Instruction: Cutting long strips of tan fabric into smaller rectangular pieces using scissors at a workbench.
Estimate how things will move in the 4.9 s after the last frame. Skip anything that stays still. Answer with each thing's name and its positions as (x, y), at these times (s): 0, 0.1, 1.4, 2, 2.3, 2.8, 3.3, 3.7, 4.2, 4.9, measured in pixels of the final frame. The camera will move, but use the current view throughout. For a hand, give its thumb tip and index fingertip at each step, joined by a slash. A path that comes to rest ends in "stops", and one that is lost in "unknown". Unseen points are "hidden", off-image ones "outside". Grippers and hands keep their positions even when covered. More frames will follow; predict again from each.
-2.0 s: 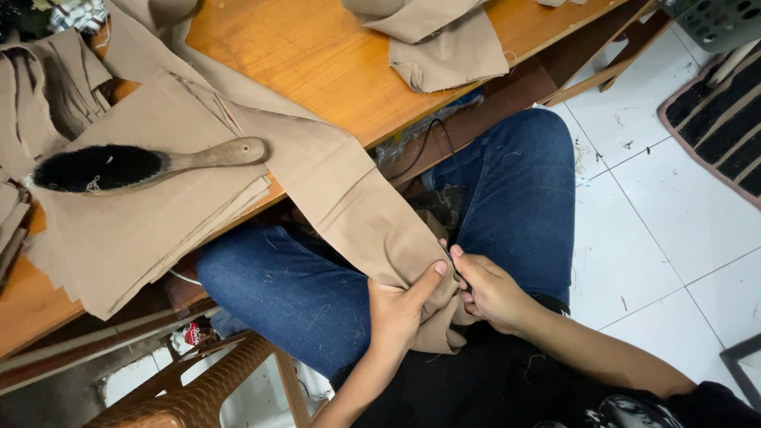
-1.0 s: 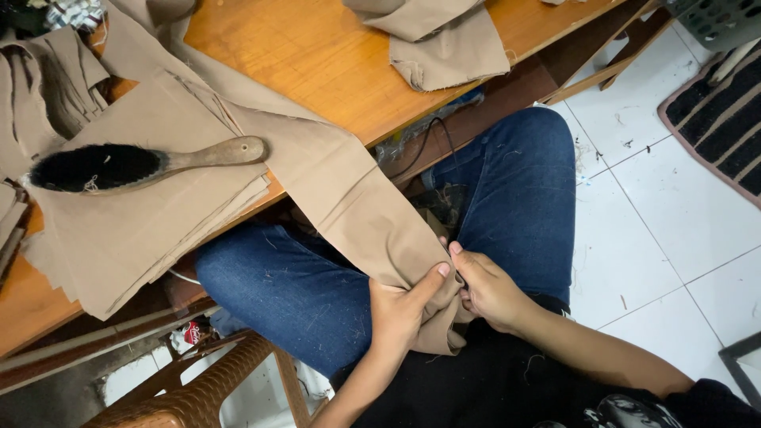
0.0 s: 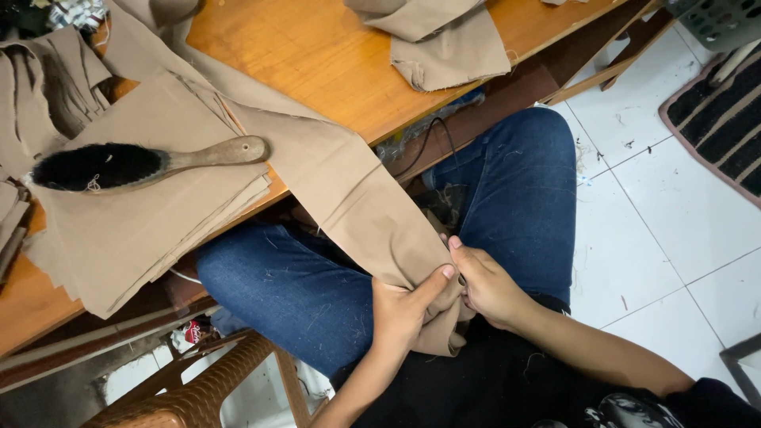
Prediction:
long tan fabric strip: (331, 178) (331, 178) (324, 244) (349, 257) (341, 276) (306, 322) (287, 358) (301, 358) (284, 389) (314, 353)
black thread snips: (457, 264) (457, 264) (536, 243) (526, 341) (521, 380) (544, 385) (592, 398) (573, 398) (609, 372) (573, 397)
left hand: (449, 268)/(438, 239) (449, 268)/(438, 240) (431, 362)/(398, 288) (372, 356)/(402, 308) (352, 358)/(388, 316) outside/(416, 367) outside/(450, 407) outside/(436, 402) outside/(422, 409) outside
right hand: (452, 239)/(442, 276) (452, 239)/(430, 268) (517, 242)/(523, 260) (472, 360)/(517, 361) (473, 403)/(523, 401) (491, 400)/(543, 407) (525, 417)/(587, 424) (510, 419)/(567, 427) (552, 360)/(591, 386) (500, 417)/(566, 426)

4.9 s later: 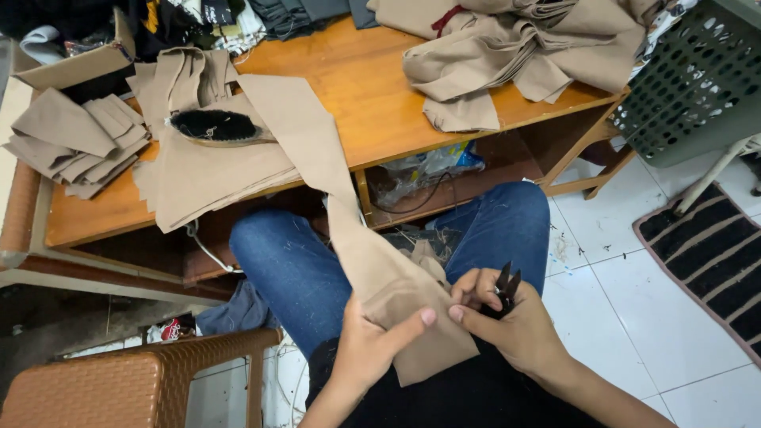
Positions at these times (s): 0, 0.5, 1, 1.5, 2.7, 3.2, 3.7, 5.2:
long tan fabric strip: (346, 220) (340, 226) (323, 229) (358, 217) (373, 232) (368, 200) hidden (379, 180)
black thread snips: (504, 291) (504, 285) (532, 275) (502, 296) (494, 338) hidden hidden (488, 266)
left hand: (432, 307)/(431, 290) (429, 304)/(440, 278) (420, 302)/(421, 265) (417, 320)/(408, 270) (293, 135)/(218, 80) (304, 47)/(292, 34) (324, 14)/outside (428, 266)/(418, 238)
right hand: (455, 307)/(498, 312) (455, 298)/(497, 306) (485, 276)/(518, 294) (450, 313)/(493, 313) (457, 359)/(494, 347) unknown

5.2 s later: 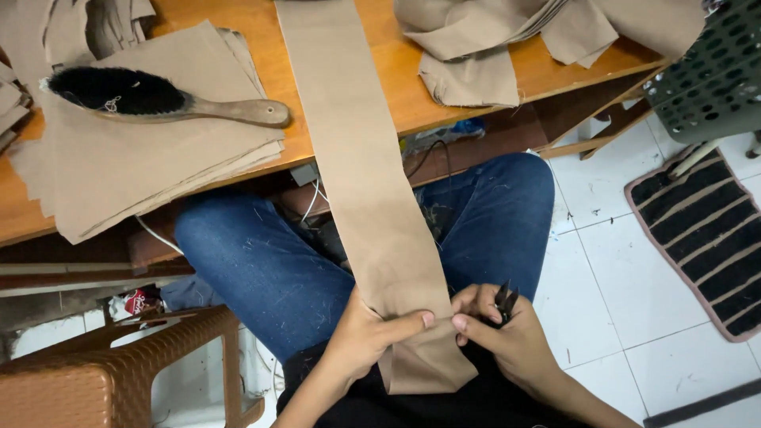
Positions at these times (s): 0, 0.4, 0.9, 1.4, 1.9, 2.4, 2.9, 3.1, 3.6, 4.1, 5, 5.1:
black thread snips: (504, 303) (513, 298) (534, 292) (536, 287) (520, 298) (465, 330) (464, 331) (463, 331) (464, 332) (464, 330) (492, 329) (491, 339)
left hand: (432, 314)/(417, 266) (431, 316)/(416, 269) (423, 303)/(407, 256) (422, 298)/(416, 265) (445, 334)/(429, 311) (450, 337)/(433, 319) (448, 335)/(434, 313) (449, 335)/(436, 309) (450, 335)/(435, 309) (449, 336)/(435, 311) (443, 323)/(446, 303) (443, 327)/(441, 300)
right hand: (456, 319)/(495, 325) (467, 306)/(504, 317) (497, 302)/(526, 315) (492, 287)/(526, 305) (502, 295)/(503, 316) (469, 324)/(486, 361) (467, 320)/(483, 359) (468, 321)/(480, 360) (467, 325)/(482, 361) (467, 319)/(479, 359) (474, 340)/(461, 329) (456, 348)/(462, 350)

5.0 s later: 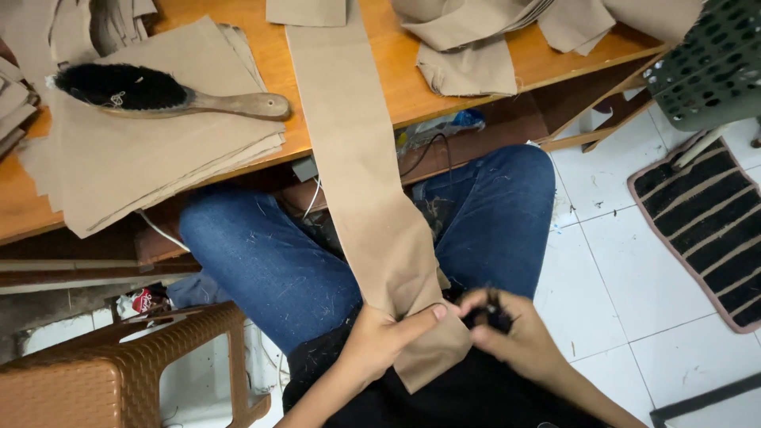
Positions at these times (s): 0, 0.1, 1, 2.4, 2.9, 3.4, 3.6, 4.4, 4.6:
long tan fabric strip: (357, 178) (360, 183) (349, 187) (342, 194) stops
black thread snips: (491, 314) (491, 325) (498, 327) (467, 333) (465, 331) (461, 325) (461, 325) (465, 327) (463, 321)
left hand: (443, 307)/(446, 289) (443, 310)/(441, 285) (441, 321)/(446, 297) (444, 324)/(401, 340) (442, 318)/(396, 342) (439, 319)/(405, 313) (440, 319)/(399, 332) (445, 325)/(404, 328) (439, 317)/(425, 312)
right hand: (474, 324)/(461, 315) (456, 334)/(463, 336) (461, 340)/(466, 339) (467, 320)/(469, 365) (461, 318)/(464, 361) (462, 315)/(468, 361) (462, 316)/(463, 360) (461, 313)/(468, 361) (467, 310)/(472, 354)

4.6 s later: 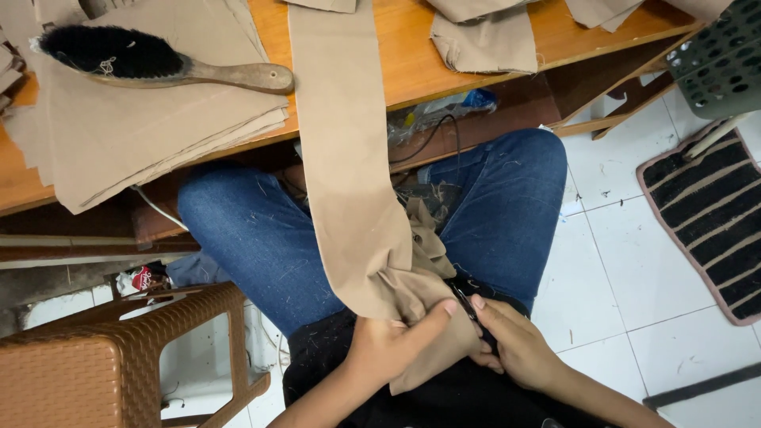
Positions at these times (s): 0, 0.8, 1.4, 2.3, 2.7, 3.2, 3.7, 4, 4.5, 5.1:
long tan fabric strip: (347, 176) (348, 178) (349, 177) (350, 178) (350, 184) (353, 184) (371, 225) (378, 233) (376, 241) (388, 253)
black thread snips: (470, 309) (472, 312) (471, 310) (468, 302) (491, 323) (499, 323) (530, 287) (501, 266) (600, 256) (528, 276)
left hand: (448, 306)/(433, 300) (455, 297)/(459, 297) (456, 297)/(458, 293) (456, 295)/(458, 282) (426, 300)/(426, 256) (368, 263)/(418, 215) (422, 293)/(411, 225) (418, 306)/(401, 247) (405, 327)/(389, 261) (416, 339)/(401, 277)
right hand: (474, 297)/(478, 342) (472, 296)/(475, 343) (474, 293)/(465, 336) (476, 291)/(465, 333) (456, 325)/(463, 333) (462, 321)/(482, 332) (504, 284)/(477, 276) (468, 275)/(465, 277) (563, 252)/(546, 257) (488, 275)/(480, 283)

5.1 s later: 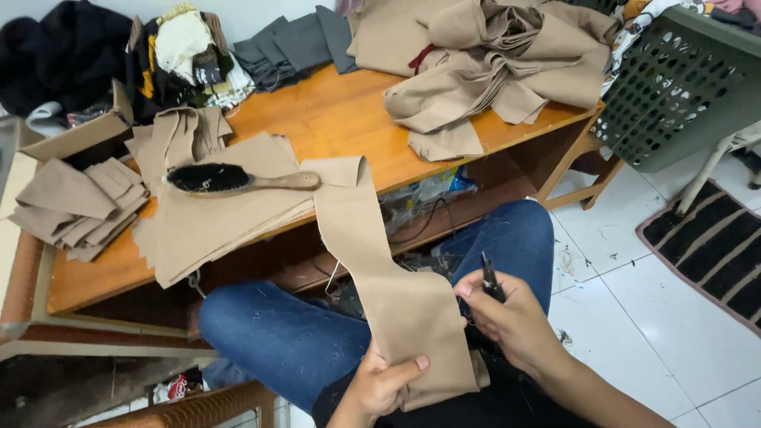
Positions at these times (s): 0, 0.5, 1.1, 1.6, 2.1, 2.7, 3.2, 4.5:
long tan fabric strip: (392, 291) (394, 285) (352, 292) (350, 292) (388, 284) (387, 282) (380, 282) (380, 282)
black thread snips: (491, 282) (497, 278) (663, 244) (501, 312) (501, 317) (504, 323) (471, 324) (466, 342)
left hand: (422, 360)/(406, 312) (425, 352)/(409, 304) (380, 332)/(359, 275) (347, 305)/(360, 263) (450, 332)/(435, 289) (447, 335)/(439, 306) (444, 334)/(433, 308) (450, 340)/(439, 308)
right hand: (461, 285)/(459, 295) (467, 282)/(467, 290) (652, 218)/(649, 234) (472, 325)/(467, 317) (471, 319)/(472, 327) (476, 322)/(472, 331) (495, 322)/(480, 355) (473, 334)/(480, 372)

